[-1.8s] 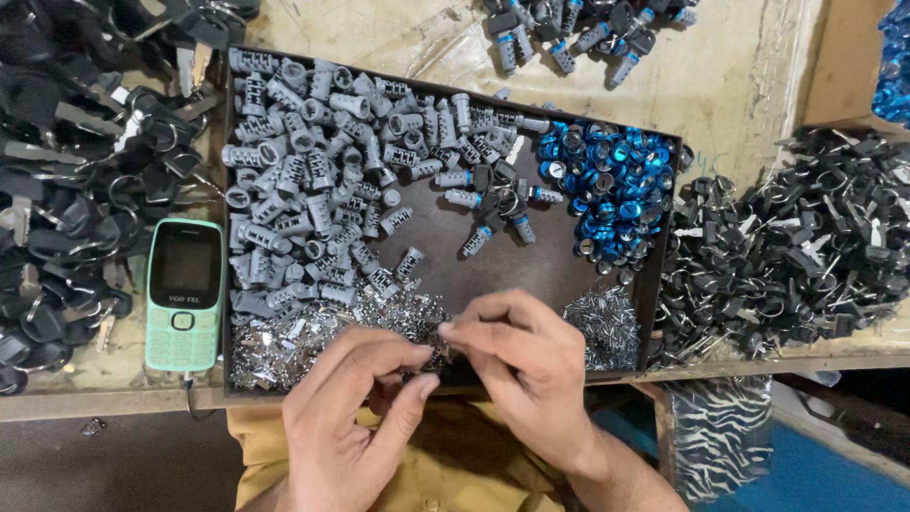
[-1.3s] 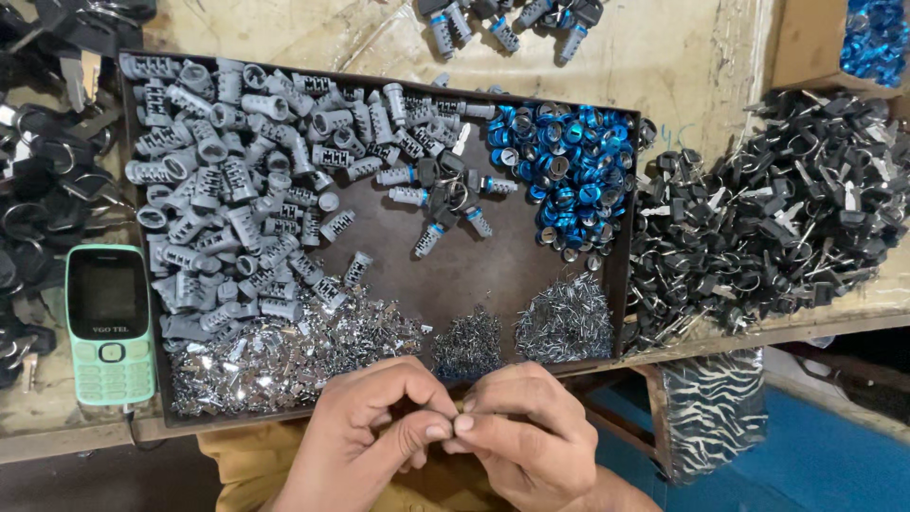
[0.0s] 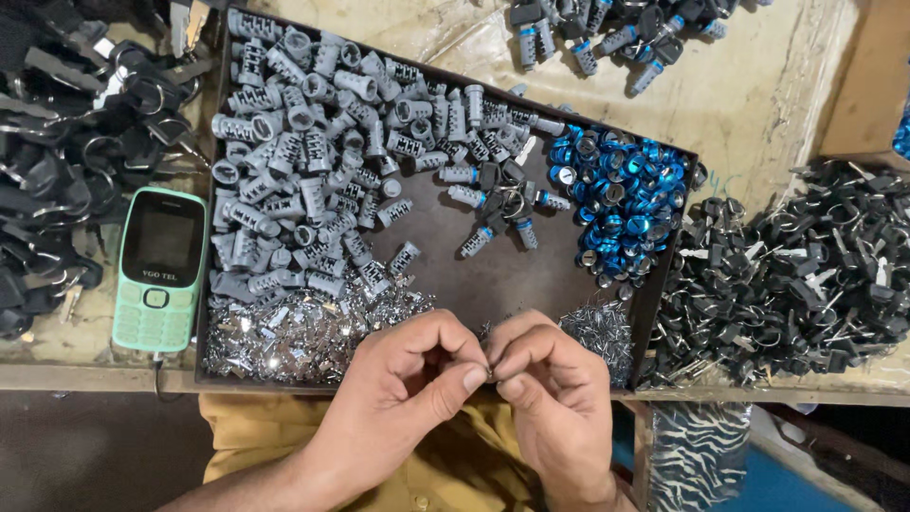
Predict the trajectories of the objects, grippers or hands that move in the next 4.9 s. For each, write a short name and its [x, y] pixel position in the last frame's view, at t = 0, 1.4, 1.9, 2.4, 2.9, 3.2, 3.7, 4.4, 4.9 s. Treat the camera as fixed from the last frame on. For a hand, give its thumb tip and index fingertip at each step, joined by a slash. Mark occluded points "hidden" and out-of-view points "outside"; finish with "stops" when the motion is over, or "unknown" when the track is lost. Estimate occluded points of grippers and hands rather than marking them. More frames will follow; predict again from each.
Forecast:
grey lock cylinder: [404, 257] [404, 257] [404, 257] [404, 257] [404, 257] [438, 306] [491, 380] [479, 394] [483, 386]
tiny metal lock shutter: [489, 375] hidden [518, 394] [514, 389] [463, 373] [432, 364] hidden hidden hidden
left hand: [480, 375]/[467, 381] [445, 383]/[443, 380] [504, 382]/[498, 394] [507, 386]/[499, 392] [437, 362]/[430, 372] [425, 365]/[414, 371] [471, 371]/[457, 383] [471, 393]/[439, 386] [471, 388]/[445, 381]
right hand: [504, 383]/[504, 373] [621, 360]/[626, 352] [526, 397]/[543, 391] [511, 395]/[537, 392] [494, 291]/[500, 271] [467, 266]/[443, 231] [497, 376]/[503, 356] [484, 399]/[488, 375] [485, 394]/[490, 370]

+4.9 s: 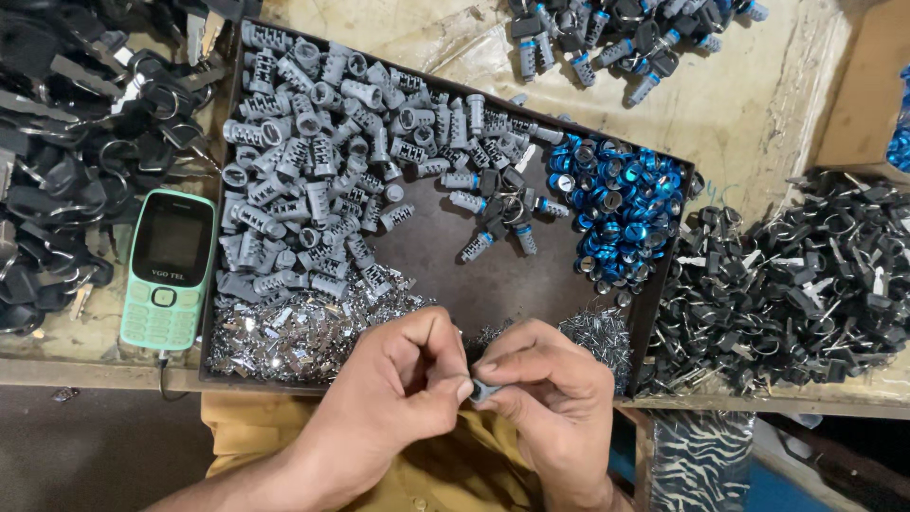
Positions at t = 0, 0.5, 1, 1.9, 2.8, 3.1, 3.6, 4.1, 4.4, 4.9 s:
bunch of black keys with blue-capped lock cylinders: [502, 205] [502, 205] [502, 205] [502, 205] [502, 205] [505, 205] [512, 222] [449, 391] [495, 377] [481, 324]
grey lock cylinder: [482, 390] hidden hidden [477, 381] [450, 366] [442, 362] [429, 344] [428, 358] hidden hidden
blue metal cap: hidden hidden hidden [485, 362] [457, 358] [447, 356] [435, 340] [436, 354] hidden hidden
left hand: [471, 392]/[445, 384] [468, 404]/[476, 385] [436, 384]/[437, 370] [473, 391]/[468, 382] [465, 372]/[471, 355] [443, 363]/[448, 344] [431, 345]/[436, 324] [431, 351]/[442, 325] [441, 399]/[481, 378] [499, 420]/[494, 356]
right hand: [485, 398]/[490, 374] [473, 387]/[498, 374] [592, 233]/[599, 221] [503, 376]/[499, 353] [461, 389]/[482, 339] [526, 194]/[555, 182] [527, 212]/[563, 204] [481, 383]/[481, 354] [482, 381]/[515, 345] [555, 344]/[457, 280]

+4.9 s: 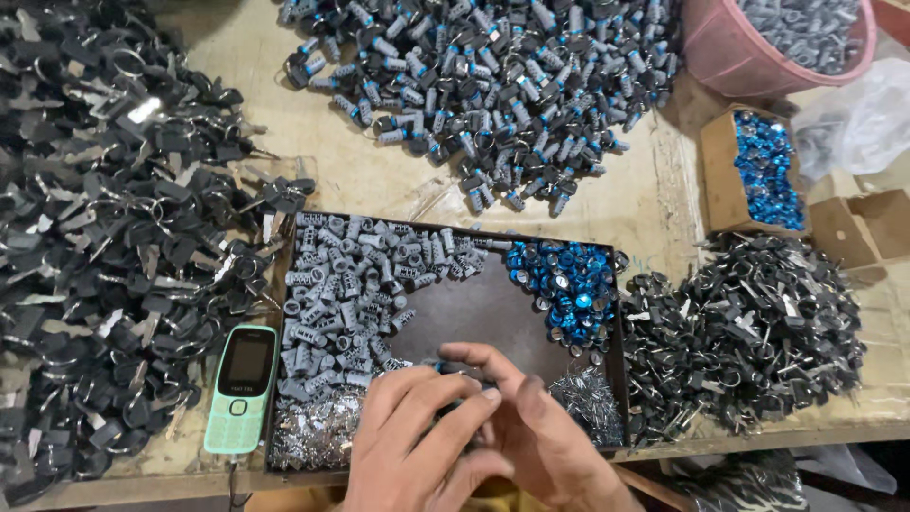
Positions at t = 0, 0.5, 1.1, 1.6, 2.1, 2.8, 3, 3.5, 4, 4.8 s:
bunch of black keys with blue-capped lock cylinders: [472, 387] [477, 64] hidden hidden hidden hidden hidden hidden hidden hidden
tiny metal lock shutter: hidden hidden hidden hidden hidden hidden hidden [417, 415] [419, 462] [483, 493]
left hand: [501, 465]/[483, 404] [438, 439]/[427, 432] [368, 455]/[358, 434] [237, 457]/[237, 423] [228, 458]/[242, 407] [272, 466]/[277, 425] [224, 464]/[235, 415] [228, 458]/[243, 407] [402, 469]/[396, 450] [477, 501]/[471, 496]
right hand: [525, 389]/[452, 365] [541, 145]/[577, 14] [420, 436]/[414, 415] [408, 431]/[407, 412] [409, 427]/[408, 410] [422, 424]/[421, 412] [421, 418]/[414, 407] [431, 419]/[417, 408] [435, 461]/[430, 447] [479, 491]/[490, 472]

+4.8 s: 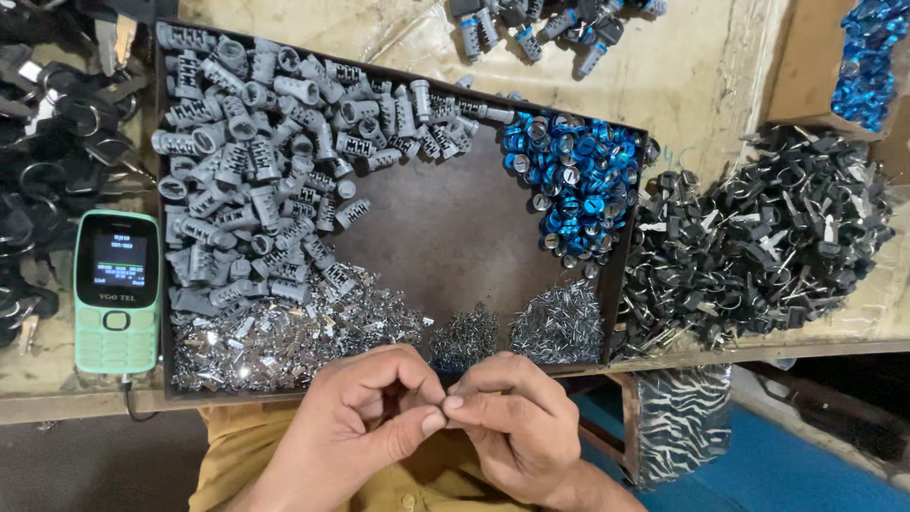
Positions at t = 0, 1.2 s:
tiny metal lock shutter: [445, 412] [465, 366]
left hand: [437, 418]/[431, 410] [452, 367]/[439, 374]
right hand: [441, 410]/[455, 398] [481, 363]/[479, 358]

